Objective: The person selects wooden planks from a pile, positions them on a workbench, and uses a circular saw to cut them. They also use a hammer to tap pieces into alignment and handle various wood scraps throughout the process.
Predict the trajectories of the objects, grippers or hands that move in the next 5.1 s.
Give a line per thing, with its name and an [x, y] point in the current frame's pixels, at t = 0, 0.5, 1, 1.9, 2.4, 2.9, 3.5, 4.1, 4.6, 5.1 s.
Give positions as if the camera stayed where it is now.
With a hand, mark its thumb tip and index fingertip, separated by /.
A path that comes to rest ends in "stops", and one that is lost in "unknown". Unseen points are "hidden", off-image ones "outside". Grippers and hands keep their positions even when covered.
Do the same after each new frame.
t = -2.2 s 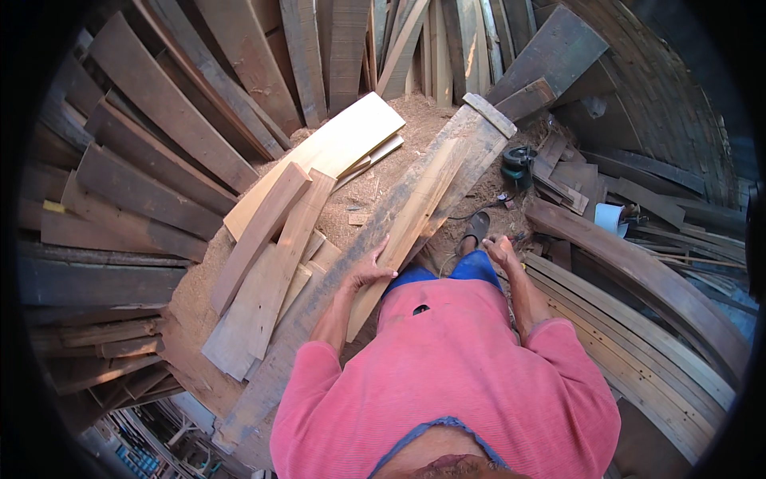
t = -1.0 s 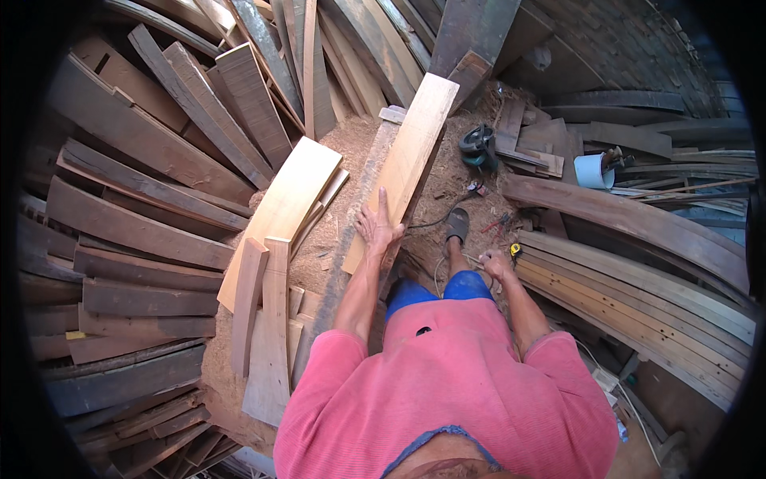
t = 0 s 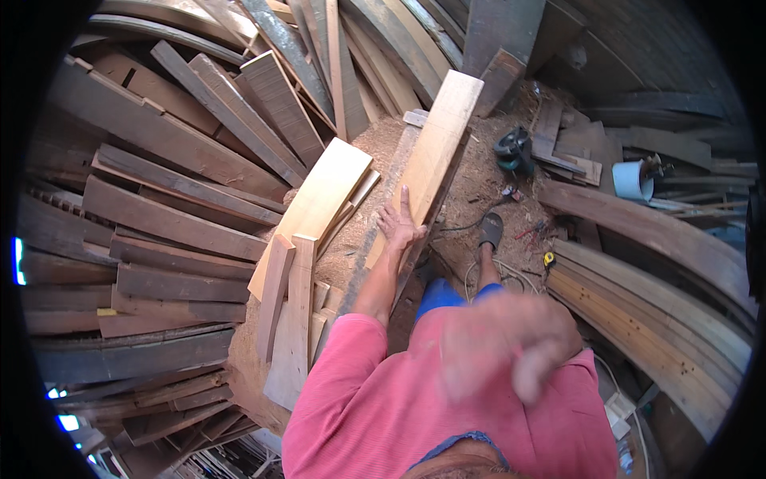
narrow light wooden plank: [429, 165] [423, 175] [420, 182] [434, 185] stops
left hand: [423, 230]/[403, 187] [425, 229]/[406, 188] [419, 269]/[405, 231] [403, 260]/[402, 225] [406, 297]/[414, 270] [475, 371]/[486, 360] [552, 458]/[567, 466] [562, 459]/[572, 455] [562, 455]/[572, 453] outside
right hand: [517, 376]/[468, 368] [493, 284]/[490, 285] [512, 296]/[511, 300] [493, 334]/[491, 338] [474, 379]/[470, 379] [503, 454]/[505, 453] outside outside outside outside

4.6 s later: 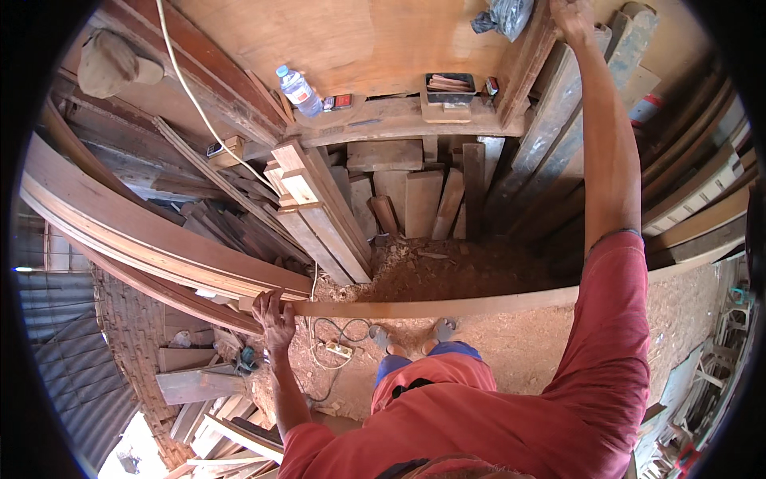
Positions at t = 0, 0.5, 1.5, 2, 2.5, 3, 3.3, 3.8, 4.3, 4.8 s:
left hand: [289, 304]/[280, 290] [463, 159]/[464, 156] [487, 125]/[488, 119] [455, 141]/[460, 137] [269, 410]/[266, 405] [384, 404]/[384, 397] [346, 448]/[346, 446] [339, 449]/[340, 448] [293, 435]/[292, 435] [270, 429]/[269, 429]
right hand: outside outside outside outside [526, 51]/[526, 42] [354, 350]/[356, 340] [365, 369]/[368, 362] [387, 356]/[392, 354] [316, 364]/[323, 362] [293, 347]/[298, 346]

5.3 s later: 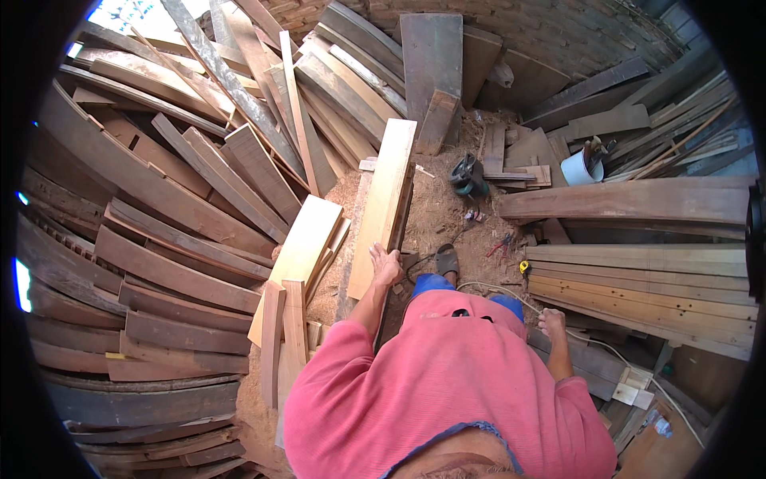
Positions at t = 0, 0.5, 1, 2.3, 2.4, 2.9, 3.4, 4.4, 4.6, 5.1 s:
narrow light wooden plank: [382, 206] [382, 199] [387, 182] [383, 184] [382, 188] [389, 191] [390, 197] stops
hammer with wooden handle: hidden hidden hidden [614, 176] [608, 171] [490, 94] [396, 127] [386, 141] [387, 143] [383, 150]
left hand: [396, 264]/[397, 257] [394, 257]/[394, 256] [396, 220]/[395, 220] [398, 221]/[397, 220] [397, 220]/[396, 218] [373, 195]/[370, 195] [369, 173]/[368, 174] stops
right hand: [545, 307]/[541, 310] [550, 240]/[548, 241] [581, 171]/[590, 164] [621, 176]/[625, 180] [617, 169]/[622, 178] [519, 114]/[512, 120] [413, 133]/[410, 126] [404, 148]/[397, 139] [406, 150]/[398, 140] [403, 157]/[390, 143]

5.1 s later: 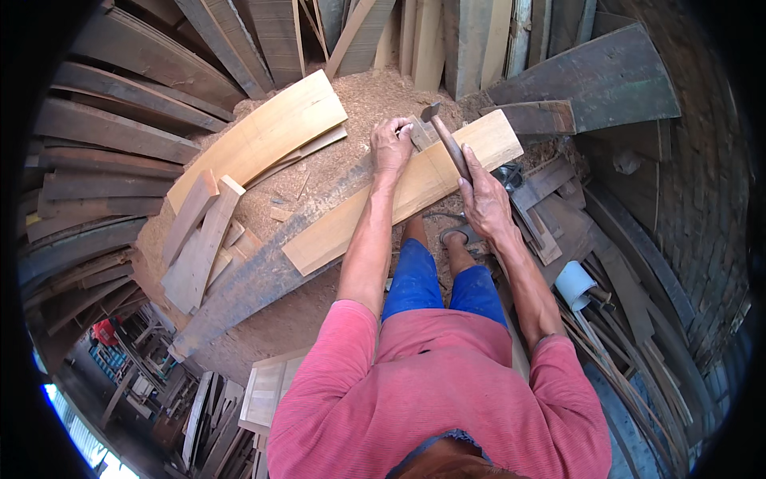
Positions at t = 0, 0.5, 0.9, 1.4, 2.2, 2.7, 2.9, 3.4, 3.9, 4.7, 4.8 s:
hammer with wooden handle: [450, 145] [435, 141] [443, 138] [453, 140] [436, 145] [436, 143] [435, 146] [438, 148] [440, 147] [539, 111] [535, 120]
left hand: [409, 126]/[405, 122] [411, 128]/[408, 126] [409, 128]/[408, 125] [411, 129]/[409, 125] [412, 130]/[410, 125] [410, 130]/[407, 124] [412, 131]/[409, 127] [411, 131]/[411, 126] [411, 132]/[409, 127] [415, 182]/[388, 143] [417, 209]/[396, 161]
right hand: [463, 182]/[469, 147] [453, 178]/[452, 144] [458, 177]/[461, 140] [466, 178]/[469, 144] [456, 181]/[453, 148] [458, 182]/[453, 148] [455, 179]/[452, 146] [457, 180]/[454, 147] [459, 180]/[455, 147] [526, 138]/[535, 138] [521, 133]/[527, 137]

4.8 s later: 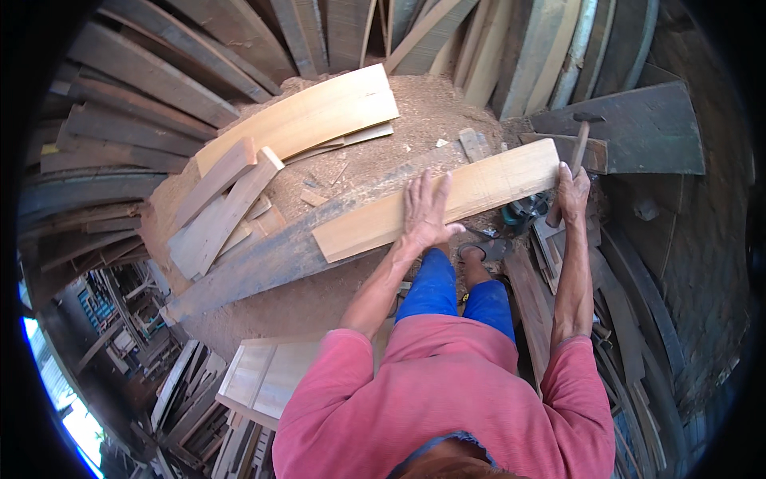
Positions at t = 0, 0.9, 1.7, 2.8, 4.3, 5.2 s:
narrow light wooden plank: [439, 199] [305, 230] [290, 202] [290, 202] [388, 154] [224, 247]
hammer with wooden handle: [577, 156] [367, 192] [389, 213] [370, 302] [385, 199] [382, 209]
left hand: [454, 218]/[445, 168] [290, 253]/[289, 216] [344, 249]/[321, 241] [394, 268]/[389, 260] [358, 175]/[360, 170] [163, 283]/[160, 271]
right hand: [563, 165]/[567, 169] [396, 205]/[404, 200] [428, 230]/[435, 214] [508, 262]/[505, 254] [401, 212]/[429, 212] [409, 198]/[428, 190]

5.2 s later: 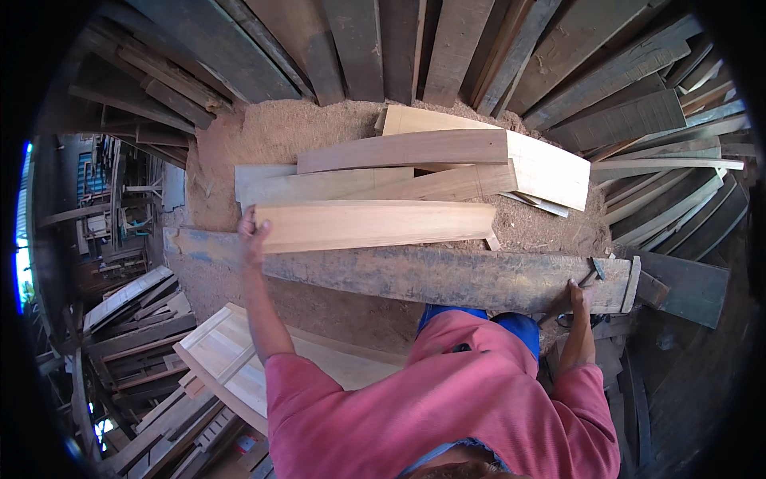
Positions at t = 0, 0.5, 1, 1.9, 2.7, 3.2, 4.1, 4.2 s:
narrow light wooden plank: [373, 225] [373, 230] [375, 222] [341, 201] [323, 202] stops
wide pale wooden board: [509, 150] [509, 150] [509, 150] [509, 150] [485, 158] [493, 167] [591, 144] [591, 144]
pinkish-brown wooden plank: [405, 150] [405, 150] [405, 150] [405, 151] [372, 165] stops
left hand: [271, 222]/[267, 202] [294, 202]/[276, 201] [323, 211]/[307, 212] [393, 188]/[372, 172] [481, 261]/[475, 247] [484, 260]/[476, 249] [497, 228]/[486, 200] [502, 219]/[488, 185]
right hand: [573, 279]/[583, 279] [512, 254]/[529, 239] [449, 230]/[461, 222] [481, 142]/[487, 149] [509, 146]/[519, 126] [518, 164]/[528, 152] [594, 155]/[592, 133] [596, 157]/[594, 135]

